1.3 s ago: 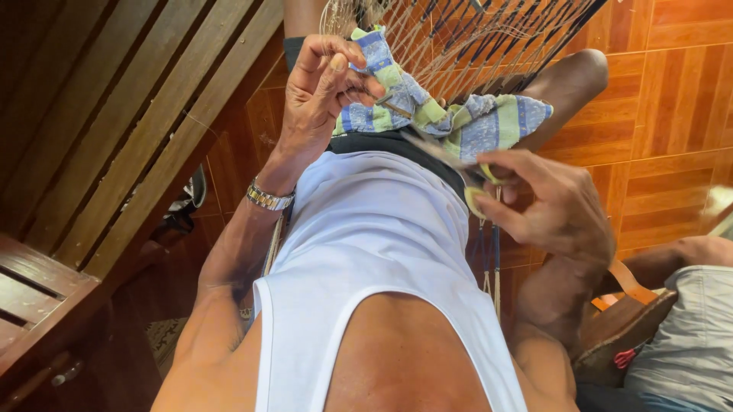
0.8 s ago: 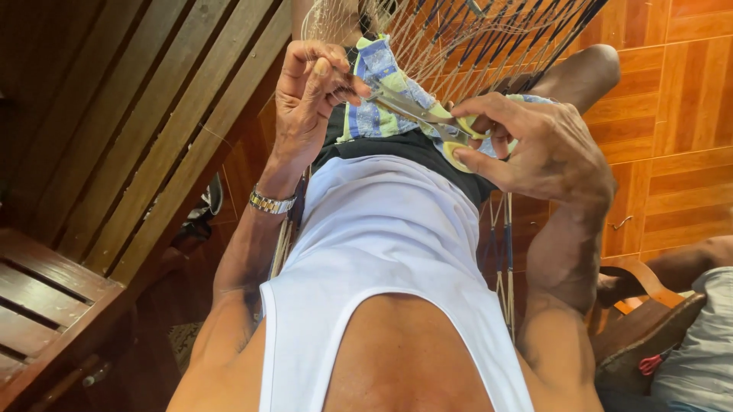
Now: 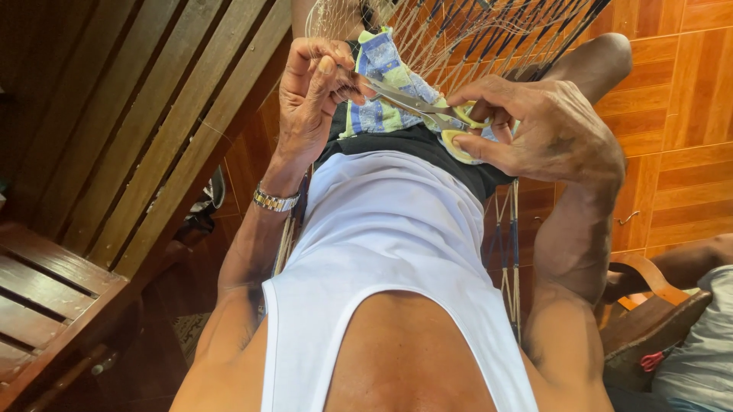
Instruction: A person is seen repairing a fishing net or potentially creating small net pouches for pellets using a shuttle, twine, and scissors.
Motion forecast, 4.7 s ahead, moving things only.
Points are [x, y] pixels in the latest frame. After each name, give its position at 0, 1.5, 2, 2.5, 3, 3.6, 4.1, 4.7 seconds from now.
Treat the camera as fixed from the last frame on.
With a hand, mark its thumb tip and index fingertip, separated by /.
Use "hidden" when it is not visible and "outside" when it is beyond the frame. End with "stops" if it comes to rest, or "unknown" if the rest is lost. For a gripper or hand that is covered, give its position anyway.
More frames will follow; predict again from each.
yellow-handled scissors: [433, 114] [427, 106] [437, 100] [429, 96] [421, 96] [421, 96] [422, 96] [429, 130]
right hand: [462, 139]/[452, 103] [460, 124]/[438, 104] [470, 125]/[458, 91] [464, 122]/[455, 89] [457, 123]/[444, 88] [456, 121]/[442, 89] [453, 122]/[443, 89] [446, 152]/[428, 120]

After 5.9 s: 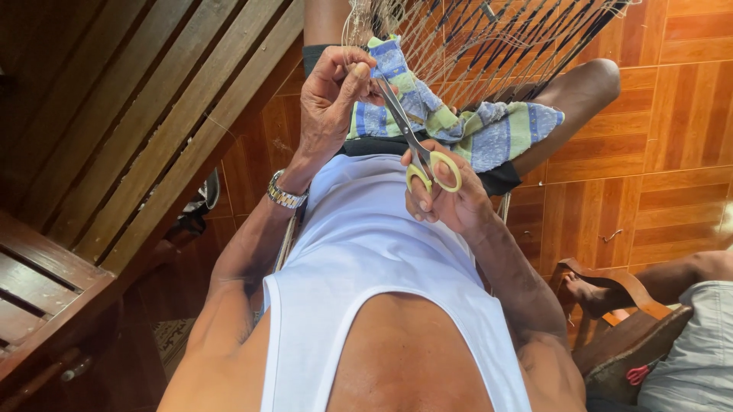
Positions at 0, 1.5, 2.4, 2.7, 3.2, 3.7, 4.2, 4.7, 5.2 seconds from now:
yellow-handled scissors: [410, 137] [411, 131] [424, 139] [417, 138] [435, 132] [441, 126] stops
fine translucent fishing net: [364, 25] [367, 28] [341, 24] [341, 22] [354, 25] [359, 22] [360, 24] [348, 19] [354, 16]
left hand: [362, 70]/[369, 65] [365, 73]/[372, 65] [340, 54]/[346, 49] [340, 57]/[346, 51] [353, 66]/[358, 61] [358, 65]/[363, 60] [361, 63]/[366, 61] [345, 55]/[352, 52] [350, 59]/[358, 56]
right hand: [438, 165]/[408, 164] [437, 156]/[405, 155] [428, 175]/[429, 147] [429, 173]/[427, 144] [448, 162]/[447, 135] [458, 152]/[453, 126] [454, 150]/[451, 125] [459, 154]/[458, 130] [465, 159]/[457, 131]

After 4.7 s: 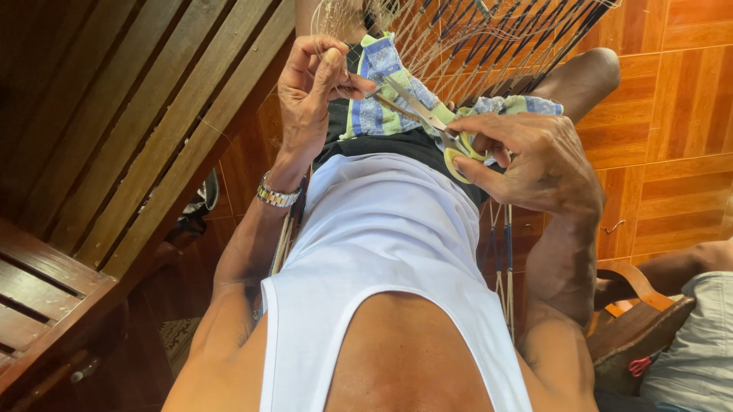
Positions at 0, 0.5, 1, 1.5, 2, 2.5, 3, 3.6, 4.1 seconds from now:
yellow-handled scissors: [435, 124] [435, 124] [433, 122] [430, 123] [428, 131] [440, 111] stops
left hand: [335, 57]/[342, 53] [340, 61]/[348, 58] [343, 63]/[351, 59] [343, 62]/[350, 59] [319, 50]/[328, 44] [324, 47]/[330, 41] [326, 50]/[333, 49] stops
right hand: [454, 154]/[452, 130] [460, 159]/[451, 130] [455, 152]/[446, 126] [453, 151]/[445, 128] [450, 161]/[439, 132] [460, 144]/[460, 112] [459, 132]/[456, 101] [454, 128]/[450, 100] [458, 136]/[455, 108]

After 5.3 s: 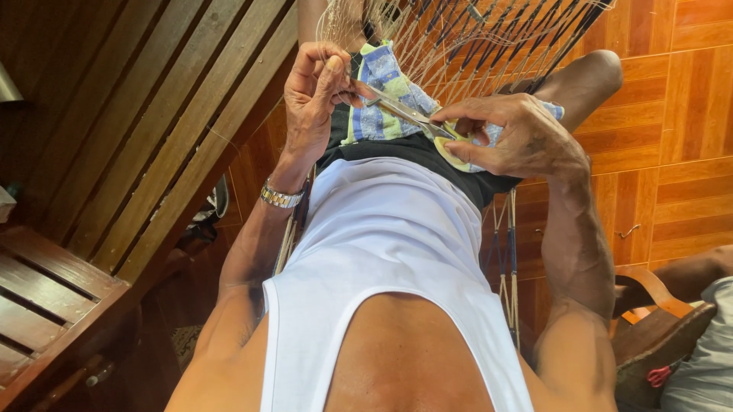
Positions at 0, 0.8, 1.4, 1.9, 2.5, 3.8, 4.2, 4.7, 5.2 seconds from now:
yellow-handled scissors: [419, 119] [461, 130] [472, 138] [477, 141] [456, 143] stops
thin yellowish netting shuttle: [397, 114] [397, 114] [397, 114] [397, 114] [395, 113] [404, 128] [415, 155] [416, 147] [444, 121]
fine translucent fishing net: [340, 23] [324, 24] [324, 22] [326, 24] [328, 15] [314, 31] [310, 35] [311, 41] [311, 32]
left hand: [337, 64]/[344, 63] [317, 57]/[322, 46] [313, 54]/[323, 47] [312, 55]/[321, 49] [317, 58]/[326, 52] [306, 61]/[315, 55] [299, 60]/[308, 55] stops
right hand: [445, 148]/[435, 122] [478, 156]/[480, 131] [489, 152]/[489, 131] [494, 154]/[493, 135] [408, 122]/[395, 113] [419, 147]/[417, 138] [440, 166]/[424, 153] [425, 156]/[429, 149] [461, 145]/[450, 136]

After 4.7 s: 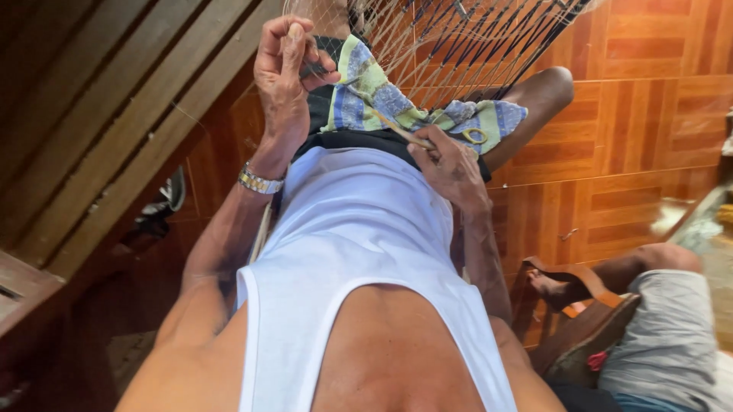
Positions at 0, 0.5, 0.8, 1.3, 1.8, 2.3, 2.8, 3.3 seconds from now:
thin yellowish netting shuttle: [405, 135] [440, 105] [461, 105] [443, 98] [413, 78] [393, 59] [408, 74] [409, 79]
fine translucent fishing net: [315, 11] [315, 3] outside outside outside stops
right hand: [412, 146]/[415, 140] [452, 132]/[440, 124] [470, 122]/[453, 118] [448, 122]/[438, 115] [428, 98]/[418, 79] [411, 84]/[399, 66] [417, 94]/[408, 79] [415, 98]/[414, 85]

